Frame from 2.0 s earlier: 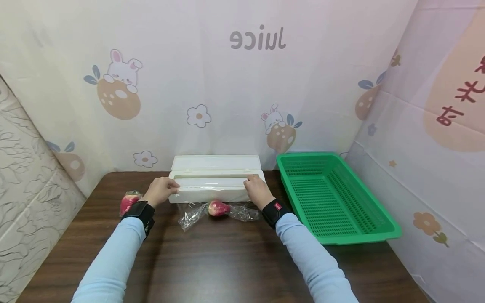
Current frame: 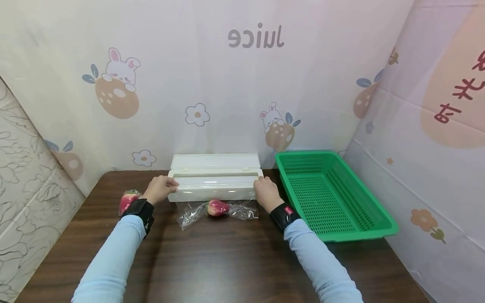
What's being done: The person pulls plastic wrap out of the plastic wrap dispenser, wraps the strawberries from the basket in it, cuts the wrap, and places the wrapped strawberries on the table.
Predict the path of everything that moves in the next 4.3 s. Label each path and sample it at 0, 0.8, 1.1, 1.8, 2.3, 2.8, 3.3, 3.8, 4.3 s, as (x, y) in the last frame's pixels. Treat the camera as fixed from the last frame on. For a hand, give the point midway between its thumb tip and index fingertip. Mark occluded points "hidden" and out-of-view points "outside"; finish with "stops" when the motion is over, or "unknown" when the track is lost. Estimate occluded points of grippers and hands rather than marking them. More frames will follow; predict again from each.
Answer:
red strawberry: (217, 208) (214, 207) (213, 206) (215, 214) (218, 224) (221, 227) (219, 231) stops
clear plastic wrap sheet: (205, 211) (205, 211) (205, 211) (208, 211) (213, 214) (215, 217) (217, 221) stops
left hand: (183, 188) (182, 187) (178, 185) (211, 211) (222, 228) (224, 230) (224, 233) (224, 234) (224, 236)
right hand: (265, 190) (217, 209) (217, 209) (221, 212) (222, 219) (224, 229) (236, 223) stops

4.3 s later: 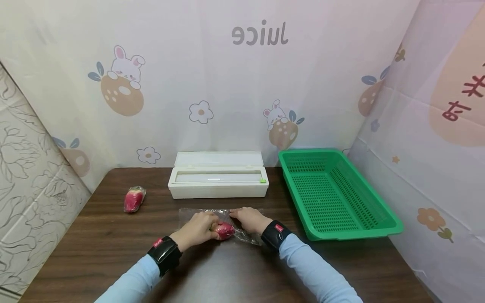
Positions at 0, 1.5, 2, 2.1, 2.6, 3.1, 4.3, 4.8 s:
red strawberry: (223, 231) (221, 222) (221, 221) (221, 222) (221, 221) (221, 219) (220, 212) (221, 212)
clear plastic wrap sheet: (221, 221) (220, 220) (219, 221) (218, 221) (219, 221) (220, 221) (219, 213) (215, 212)
left hand: (227, 234) (228, 219) (219, 217) (219, 217) (222, 213) (224, 221) (222, 211) (215, 213)
right hand: (241, 219) (228, 224) (229, 222) (229, 223) (228, 221) (228, 218) (228, 211) (228, 210)

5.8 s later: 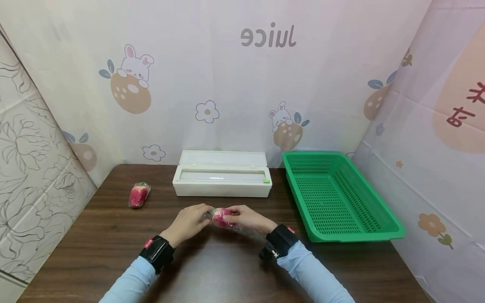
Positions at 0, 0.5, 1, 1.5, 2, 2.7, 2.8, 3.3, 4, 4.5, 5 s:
red strawberry: (222, 217) (225, 217) (224, 216) (224, 218) (225, 215) (225, 216) (225, 214) (221, 213) (214, 212) (221, 206) (224, 209)
clear plastic wrap sheet: (224, 219) (221, 217) (221, 217) (220, 217) (222, 215) (220, 215) (220, 213) (220, 213) (214, 212) (221, 207) (225, 216)
left hand: (219, 217) (220, 218) (221, 211) (215, 209) (219, 210) (214, 206) (217, 203) (223, 196) (216, 194) (214, 191) (230, 196)

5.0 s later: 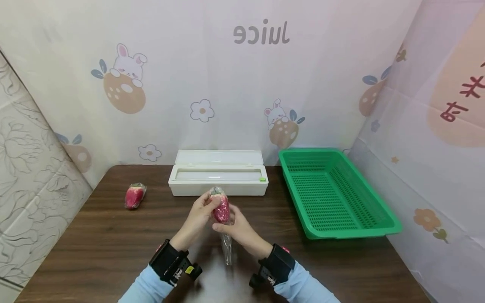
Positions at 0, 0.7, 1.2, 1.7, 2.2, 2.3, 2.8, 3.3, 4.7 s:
red strawberry: (221, 208) (221, 203) (210, 194) (223, 209) (226, 217) (228, 218) (232, 222) (234, 220) (237, 220)
clear plastic wrap sheet: (222, 215) (222, 213) (212, 205) (223, 208) (226, 215) (228, 217) (232, 220) (234, 218) (237, 218)
left hand: (227, 195) (228, 191) (217, 183) (230, 196) (234, 206) (234, 207) (234, 214) (235, 216) (236, 223)
right hand: (225, 215) (221, 231) unknown

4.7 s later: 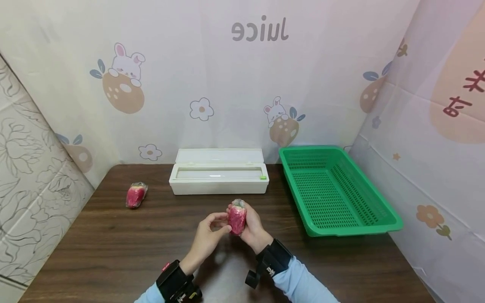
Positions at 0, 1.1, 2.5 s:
red strawberry: (237, 218) (225, 214) (155, 190)
clear plastic wrap sheet: (237, 216) (225, 213) (155, 189)
left hand: (237, 221) (231, 217) (160, 193)
right hand: (244, 202) (238, 202) (246, 212)

